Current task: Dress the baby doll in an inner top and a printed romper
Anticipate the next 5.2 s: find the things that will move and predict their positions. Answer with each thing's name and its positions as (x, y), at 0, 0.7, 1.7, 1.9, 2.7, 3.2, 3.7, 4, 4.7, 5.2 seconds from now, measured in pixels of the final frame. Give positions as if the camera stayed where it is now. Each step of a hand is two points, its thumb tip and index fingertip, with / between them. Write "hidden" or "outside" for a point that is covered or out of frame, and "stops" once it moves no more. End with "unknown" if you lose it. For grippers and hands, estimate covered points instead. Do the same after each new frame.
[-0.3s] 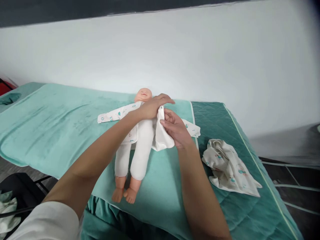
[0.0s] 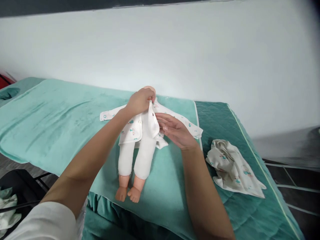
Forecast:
baby doll: (140, 137) (140, 137) (140, 137) (140, 137) (140, 137) (140, 137) (140, 137) (140, 137) (140, 127) (138, 127)
printed long-sleeved baby top: (142, 121) (140, 123) (141, 126) (140, 125) (144, 125) (140, 125) (142, 124) (142, 124) (144, 115) (143, 115)
left hand: (148, 103)/(153, 104) (120, 135)/(124, 132) (115, 146)/(118, 141) (118, 131)/(120, 126) (143, 98)/(143, 99) (129, 112)/(131, 114) (118, 148)/(122, 149) (113, 142)/(114, 138) (132, 116)/(133, 111) (107, 111)/(107, 110)
right hand: (163, 126)/(155, 115) (165, 129)/(161, 119) (163, 154)/(164, 143) (163, 141)/(164, 134) (149, 100)/(149, 102) (139, 120)/(143, 108) (159, 188)/(161, 177) (171, 165)/(176, 158) (157, 120)/(157, 117) (189, 122)/(184, 119)

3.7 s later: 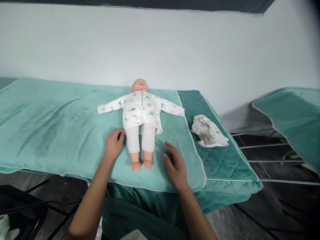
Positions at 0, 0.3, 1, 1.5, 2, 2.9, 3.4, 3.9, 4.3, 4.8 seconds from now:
baby doll: (141, 120) (141, 120) (135, 105) hidden hidden hidden hidden hidden hidden hidden
printed long-sleeved baby top: (142, 109) (142, 109) (141, 102) stops
printed baby romper pants: (208, 131) (208, 131) (208, 131) (208, 131) (208, 131) (166, 133) (155, 126) (106, 160) (126, 158) (142, 157)
left hand: (123, 133)/(126, 134) (118, 128)/(118, 125) (132, 103)/(131, 100) (106, 104)/(104, 103) (118, 117)/(116, 112) (147, 154)/(144, 130) (126, 199)/(134, 194) unknown
right hand: (164, 156)/(165, 146) (170, 136)/(173, 131) (154, 104)/(152, 103) (177, 104)/(173, 103) (173, 129)/(180, 120) (187, 134)/(190, 129) (171, 117)/(170, 104) unknown

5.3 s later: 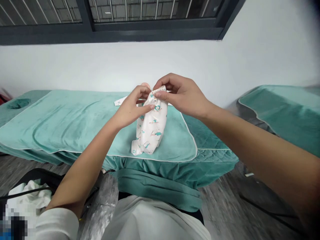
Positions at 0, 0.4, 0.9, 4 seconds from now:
printed baby romper pants: (151, 121) (145, 120) (140, 115) (152, 123)
left hand: (154, 106)/(150, 98) (152, 96)/(146, 97) (140, 85)/(140, 90) (152, 110)/(153, 109)
right hand: (153, 94)/(156, 91) (148, 98)/(159, 98) (145, 108)/(150, 106) (162, 114)/(162, 116)

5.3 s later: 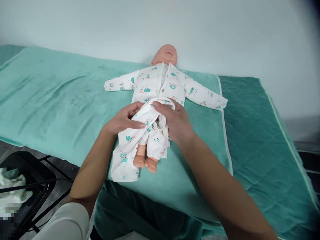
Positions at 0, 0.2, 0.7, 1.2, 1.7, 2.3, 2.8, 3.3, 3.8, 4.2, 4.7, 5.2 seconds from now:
printed baby romper pants: (142, 133) (143, 134) (142, 133) (139, 132) (146, 132) (141, 132) (149, 131) (146, 131) (148, 130) (148, 132) (147, 150) (148, 160)
left hand: (146, 126)/(146, 114) (143, 118)/(139, 112) (141, 108)/(137, 110) (142, 108)/(139, 110) (145, 118)/(141, 114) (137, 107)/(135, 110) (145, 128)/(146, 115) (139, 112)/(142, 106) (139, 119)/(144, 111) (149, 124)/(148, 114) (143, 162)/(142, 154) (141, 182)/(141, 172)
right hand: (153, 102)/(153, 105) (150, 110)/(150, 109) (141, 123)/(140, 117) (141, 123)/(143, 125) (151, 109)/(149, 105) (138, 135)/(137, 125) (151, 113)/(146, 106) (147, 125)/(141, 115) (153, 118)/(149, 109) (151, 116)/(152, 113) (149, 133)/(143, 131) (153, 137)/(144, 138)

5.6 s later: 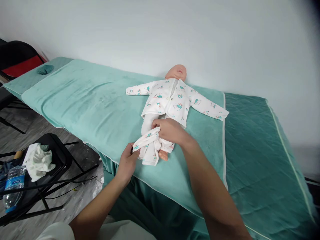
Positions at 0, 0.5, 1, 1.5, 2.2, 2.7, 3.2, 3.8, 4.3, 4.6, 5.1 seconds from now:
printed long-sleeved baby top: (169, 99) (169, 99) (169, 99) (169, 99) (169, 99) (169, 99) (170, 91) (165, 101) (165, 99) (168, 85) (168, 85)
printed baby romper pants: (151, 145) (152, 142) (151, 135) (155, 128) (154, 128) (156, 131) stops
left hand: (140, 149)/(140, 149) (141, 136)/(141, 135) (140, 123)/(141, 122) (144, 117)/(146, 115) (145, 113)/(147, 109) (139, 106)/(142, 109) (159, 107)/(163, 100) (129, 97)/(126, 99) (142, 104)/(142, 102) (148, 119)/(149, 118) (149, 116)/(149, 117)
right hand: (160, 131)/(153, 131) (156, 132)/(158, 136) (156, 128)/(155, 129) (163, 122)/(161, 121) (156, 124)/(155, 119) (169, 118)/(169, 111) (171, 110)/(172, 113) (220, 125)/(223, 118) (197, 128)/(195, 126) (172, 132)/(173, 129) (170, 133)/(174, 131)

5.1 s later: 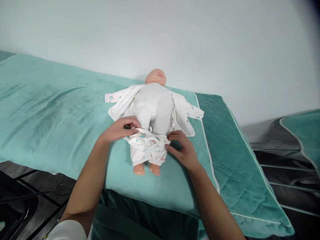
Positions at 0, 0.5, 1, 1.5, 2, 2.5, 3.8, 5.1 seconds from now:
printed baby romper pants: (148, 146) (148, 139) (149, 133) (151, 130) stops
left hand: (140, 131)/(139, 132) (136, 115)/(134, 118) (133, 107)/(133, 109) (139, 100)/(137, 104) (139, 111)/(137, 108) (138, 116)/(140, 108) (141, 109)/(139, 104) (146, 104)/(147, 102)
right hand: (165, 145)/(168, 142) (167, 136)/(169, 137) (172, 106)/(175, 110) (170, 104)/(171, 107) (166, 118)/(168, 114) (162, 116)/(167, 110) (163, 110)/(165, 110) unknown

